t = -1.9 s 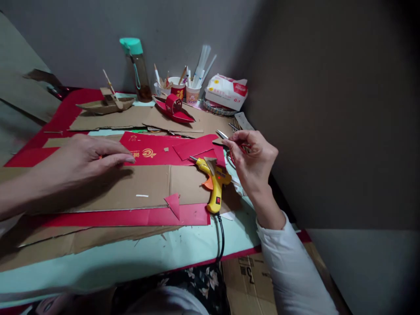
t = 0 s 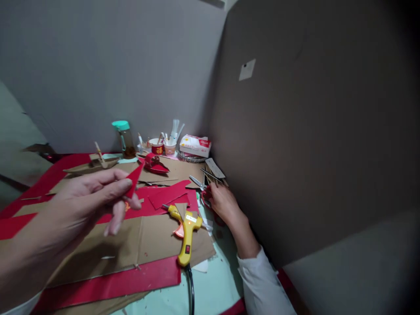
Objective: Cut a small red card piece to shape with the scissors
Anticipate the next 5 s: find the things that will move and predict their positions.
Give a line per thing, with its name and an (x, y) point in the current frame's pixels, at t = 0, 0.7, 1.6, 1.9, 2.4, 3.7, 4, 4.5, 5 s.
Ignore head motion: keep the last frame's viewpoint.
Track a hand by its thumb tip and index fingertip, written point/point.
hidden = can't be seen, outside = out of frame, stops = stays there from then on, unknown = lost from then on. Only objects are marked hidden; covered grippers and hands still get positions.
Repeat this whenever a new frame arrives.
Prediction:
small red card piece: (134, 179) (139, 184) (140, 180) (154, 191) (152, 192) (148, 201) (148, 206) (139, 203) (145, 205)
large red-handled scissors: (204, 190) (189, 224) (187, 229) (183, 227) (182, 230) (177, 235) (181, 235) (187, 226) (178, 236)
left hand: (136, 181)/(131, 198) (139, 184)/(140, 197) (140, 183)/(141, 191) (155, 195)/(157, 205) (154, 195)/(154, 206) (155, 205)/(151, 220) (159, 208)/(156, 221) (153, 204)/(152, 212) (149, 207)/(154, 216)
right hand: (201, 195)/(205, 188) (170, 244)/(169, 208) (167, 243)/(169, 217) (153, 239)/(163, 219) (156, 237)/(160, 229) (151, 240)/(159, 234) (155, 235)/(167, 239) (157, 232)/(170, 223) (140, 254)/(159, 231)

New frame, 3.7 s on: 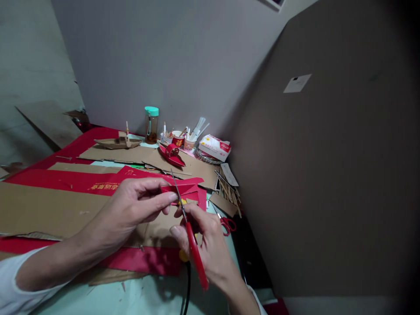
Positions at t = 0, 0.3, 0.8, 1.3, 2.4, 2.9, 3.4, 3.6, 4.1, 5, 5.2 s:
small red card piece: (173, 191) (174, 195) (166, 190) (171, 193) (167, 192) (167, 190) (163, 192) (162, 193) (166, 190) (164, 199) (164, 197)
large red-handled scissors: (189, 231) (193, 232) (200, 225) (193, 233) (189, 235) (190, 233) (191, 237) (191, 237) (193, 234) (190, 241) (190, 238)
left hand: (178, 196)/(171, 209) (183, 200)/(177, 212) (178, 195)/(175, 202) (174, 196)/(176, 206) (174, 197)/(165, 211) (182, 192)/(167, 209) (172, 198)/(152, 215) (168, 198)/(146, 215) (172, 188)/(155, 211) (168, 199)/(148, 221) (169, 195)/(147, 215)
right hand: (167, 229)/(173, 225) (171, 225)/(180, 232) (174, 222)/(184, 217) (161, 240)/(174, 222) (161, 230)/(174, 230) (170, 227)/(179, 234) (172, 231)/(187, 242) (172, 231)/(186, 242) (166, 230)/(181, 235) (171, 233)/(189, 244) (171, 233)/(187, 243)

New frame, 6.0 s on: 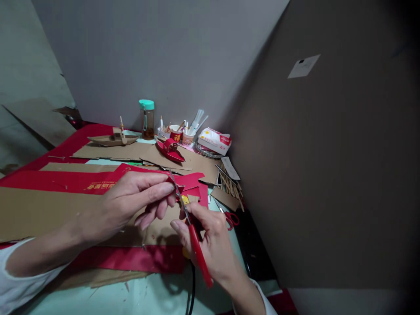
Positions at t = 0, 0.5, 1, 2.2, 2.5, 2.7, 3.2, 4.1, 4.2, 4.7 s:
small red card piece: (172, 186) (169, 189) hidden (149, 170) (174, 188) (179, 187) (181, 191) (169, 195) stops
left hand: (174, 183)/(167, 208) (174, 190)/(156, 215) unknown
right hand: (170, 223)/(183, 230) (172, 229)/(187, 238) (173, 231)/(191, 241) (161, 268)/(173, 234) (160, 240)/(173, 220) (164, 232)/(174, 216) (164, 224)/(177, 221) (177, 230)/(193, 242) (177, 231)/(192, 243) (167, 235)/(182, 237)

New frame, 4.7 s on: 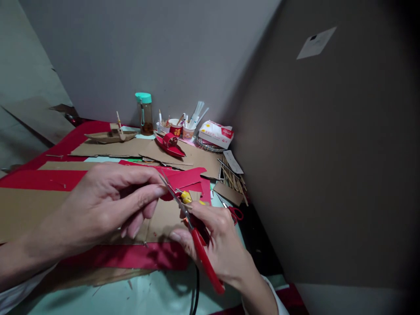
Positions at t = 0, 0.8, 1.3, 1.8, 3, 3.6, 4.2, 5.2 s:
small red card piece: (167, 193) (172, 189) (175, 190) (179, 192) (175, 197) (158, 223) (166, 213) (147, 199)
large red-handled scissors: (194, 234) (193, 233) (194, 232) (195, 229) (218, 198) (219, 210) (219, 210) (221, 203)
left hand: (174, 174)/(176, 185) (177, 190)/(165, 216) (183, 193)/(169, 217) (189, 195)/(179, 216) (184, 199)/(172, 219) (166, 225)/(146, 245) (167, 213)/(165, 220) (152, 204)/(140, 202)
right hand: (168, 234)/(184, 235) (166, 231)/(187, 233) (176, 225)/(187, 236) (168, 224)/(187, 231) (228, 205)/(221, 201) (156, 225)/(164, 235) (169, 209)/(172, 228) (228, 211)/(225, 208)

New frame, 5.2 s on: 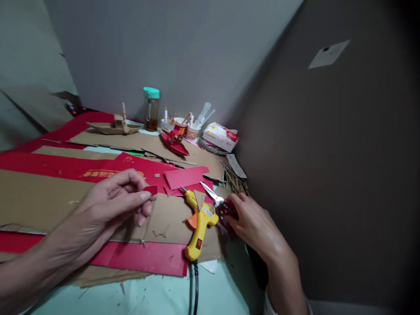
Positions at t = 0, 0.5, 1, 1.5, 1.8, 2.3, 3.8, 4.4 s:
small red card piece: (151, 190) (144, 184) (150, 196) (153, 200) hidden hidden hidden (156, 204)
large red-handled scissors: (222, 205) (232, 199) (193, 219) (184, 233) (182, 235) (183, 238) (181, 241) (234, 204)
left hand: (156, 196)/(142, 194) (154, 189)/(147, 176) (160, 197)/(154, 198) (163, 205)/(155, 203) (165, 206)/(157, 204) (162, 209)/(158, 211) (162, 209)/(160, 220) (164, 202)/(166, 197)
right hand: (229, 214)/(226, 211) (234, 206)/(238, 205) (173, 244)/(181, 203) (160, 255)/(174, 230) (153, 274)/(166, 231) (159, 274)/(168, 226) (163, 254)/(171, 257) (222, 196)/(222, 191)

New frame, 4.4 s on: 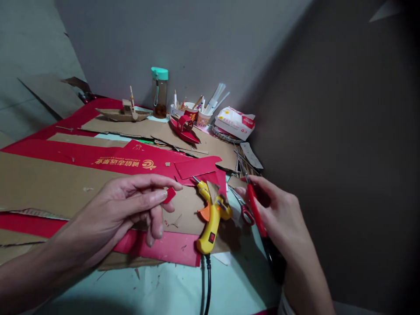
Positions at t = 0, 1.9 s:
large red-handled scissors: (252, 197) (262, 198)
left hand: (177, 194)/(179, 188) (178, 191)/(168, 211)
right hand: (239, 189)/(239, 183) (172, 200)/(170, 203)

